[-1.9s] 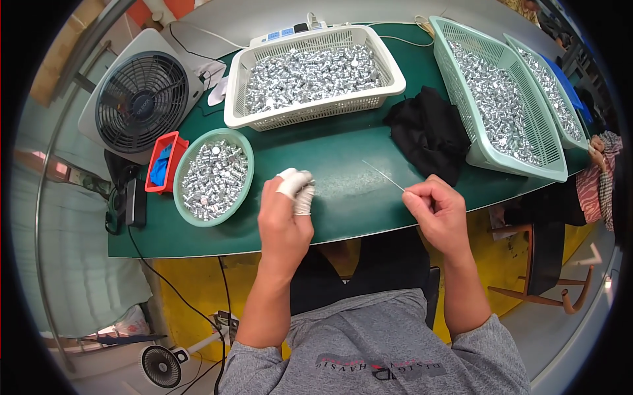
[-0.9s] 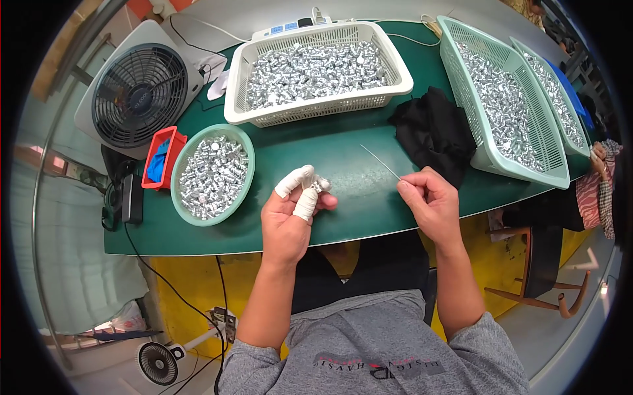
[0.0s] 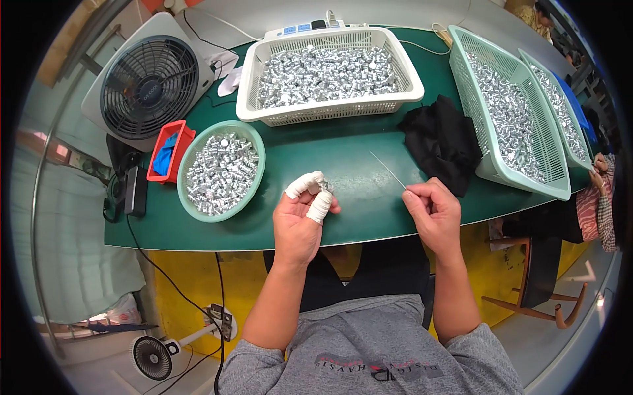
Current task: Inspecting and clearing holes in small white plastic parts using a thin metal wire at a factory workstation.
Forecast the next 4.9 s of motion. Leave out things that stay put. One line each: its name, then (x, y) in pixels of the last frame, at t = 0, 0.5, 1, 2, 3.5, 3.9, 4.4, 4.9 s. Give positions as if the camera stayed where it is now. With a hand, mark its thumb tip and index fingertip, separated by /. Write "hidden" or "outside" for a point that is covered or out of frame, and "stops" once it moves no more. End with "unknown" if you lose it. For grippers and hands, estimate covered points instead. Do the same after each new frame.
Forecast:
thin metal wire: (389, 170) (388, 171) (389, 169) (388, 172) (378, 185) (378, 189) (387, 175) (377, 194)
small silvery-white part: hidden hidden hidden hidden (329, 180) (348, 196) (394, 219) (339, 183)
right hand: (407, 197)/(408, 194) (407, 197)/(408, 195) (408, 196)/(409, 193) (411, 195)/(407, 185) (403, 199)/(403, 193) (401, 201)/(403, 195) (409, 191)/(410, 187) (402, 209)/(401, 203)

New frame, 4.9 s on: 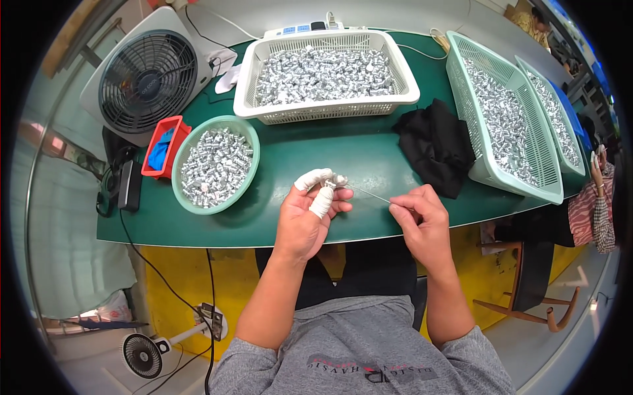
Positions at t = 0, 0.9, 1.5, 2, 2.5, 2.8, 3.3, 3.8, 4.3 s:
thin metal wire: (371, 194) (364, 205) (364, 205) (370, 214) (364, 211) (376, 210) (360, 211) (362, 210) (360, 222)
small silvery-white part: (333, 182) (335, 188) (335, 190) (346, 203) (347, 198) (330, 182) (329, 189) (338, 196) (334, 195)
left hand: (329, 192)/(329, 168) (326, 196)/(330, 180) (326, 197)/(333, 180) (339, 211)/(343, 197) (339, 200)/(344, 194) (316, 185)/(324, 174) (315, 190)/(333, 184) (327, 196)/(339, 190) (340, 211)/(347, 209)
right hand: (395, 209)/(394, 203) (388, 224)/(387, 220) (389, 224)/(388, 220) (395, 228)/(395, 222) (385, 224)/(385, 221) (394, 232)/(394, 231) (381, 232)/(381, 232) (378, 229)/(379, 228) (382, 253)/(381, 245)

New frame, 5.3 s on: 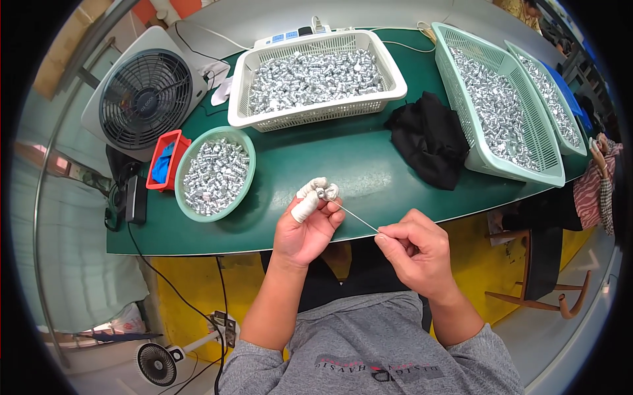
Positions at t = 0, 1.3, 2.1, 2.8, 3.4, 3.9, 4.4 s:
thin metal wire: (356, 216) (362, 218) (385, 174) (379, 170) stops
small silvery-white part: (322, 193) (340, 203) (329, 191) (319, 181) stops
left hand: (309, 198)/(320, 182) (335, 207)/(339, 192) (324, 191)/(324, 177) (316, 192)/(313, 173) (312, 190)/(309, 171) (306, 190)/(309, 172) (309, 191)/(313, 174)
right hand: (382, 239)/(382, 235) (383, 235)/(382, 236) (405, 201)/(405, 200) (399, 194)/(400, 192) stops

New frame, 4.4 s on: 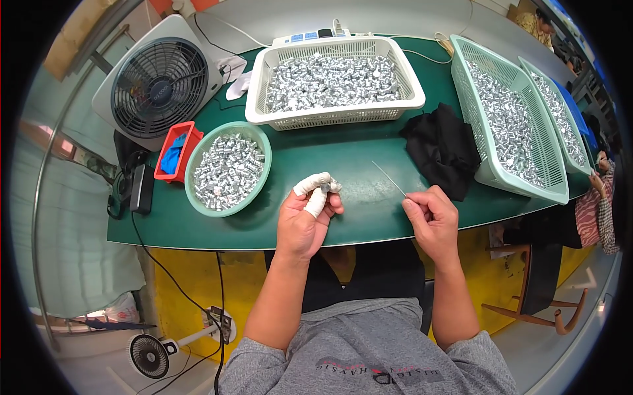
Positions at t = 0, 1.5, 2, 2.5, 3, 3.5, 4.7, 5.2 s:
thin metal wire: (390, 179) (380, 189) (372, 214) (367, 212) (377, 216) (373, 217) (369, 218) (367, 215)
small silvery-white part: hidden (229, 168) (335, 189) (335, 193) (345, 203) hidden (332, 187) (334, 189)
left hand: (321, 194)/(326, 178) (235, 180)/(236, 163) (323, 192)/(332, 179) (323, 195)/(336, 184) (335, 205)/(345, 197) (344, 206)/(346, 207) (317, 182)/(335, 185) (321, 182)/(341, 191)
right hand: (407, 203)/(409, 203) (410, 205)/(408, 200) (398, 234)/(396, 229) (393, 233)/(391, 230) (405, 234)/(402, 231) (395, 233)/(394, 230) (393, 244)/(392, 241) (385, 237)/(385, 235)

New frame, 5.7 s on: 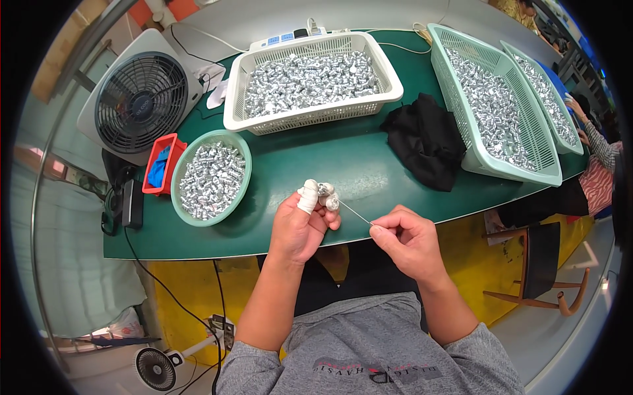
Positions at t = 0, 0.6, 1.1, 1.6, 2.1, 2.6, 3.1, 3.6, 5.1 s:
thin metal wire: (354, 212) (365, 225) (359, 222) (358, 211) (345, 215) (344, 214) (352, 219) (359, 214) (374, 170)
small silvery-white part: (323, 191) hidden hidden (310, 189) (307, 191) (311, 191) (326, 203) (336, 197) (324, 190)
left hand: (310, 186)/(327, 193) (343, 208)/(343, 213) (320, 203)/(329, 201) (297, 191)/(311, 177) (293, 189)/(311, 186) (299, 191)/(314, 185) (324, 206)/(327, 194) (331, 202)/(333, 190) (330, 202)/(320, 182)
right hand: (374, 232)/(374, 231) (386, 245)/(386, 240) (387, 240)/(386, 241) (382, 233)/(381, 231) (373, 238)/(373, 238) (370, 236)/(371, 238) (382, 236)/(381, 239) (383, 234)/(381, 233) (398, 196)/(397, 193)

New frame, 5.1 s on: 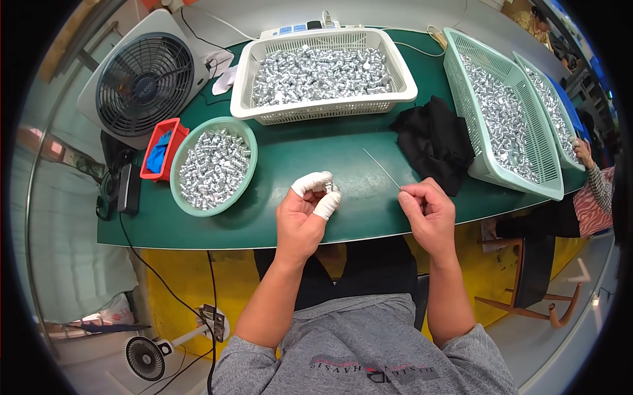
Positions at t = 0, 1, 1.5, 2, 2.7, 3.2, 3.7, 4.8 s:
thin metal wire: (382, 169) (379, 170) (380, 171) (379, 171) (378, 172) (385, 169) (385, 170) (363, 209)
small silvery-white part: (330, 187) (328, 182) (312, 175) (315, 177) (329, 127) hidden hidden hidden
left hand: (335, 199)/(327, 178) (334, 195)/(321, 174) (307, 185)/(306, 169) (310, 186)/(309, 170) (327, 134)/(319, 113) (224, 158)/(218, 139) (219, 187)/(227, 178) (315, 189)/(325, 173)

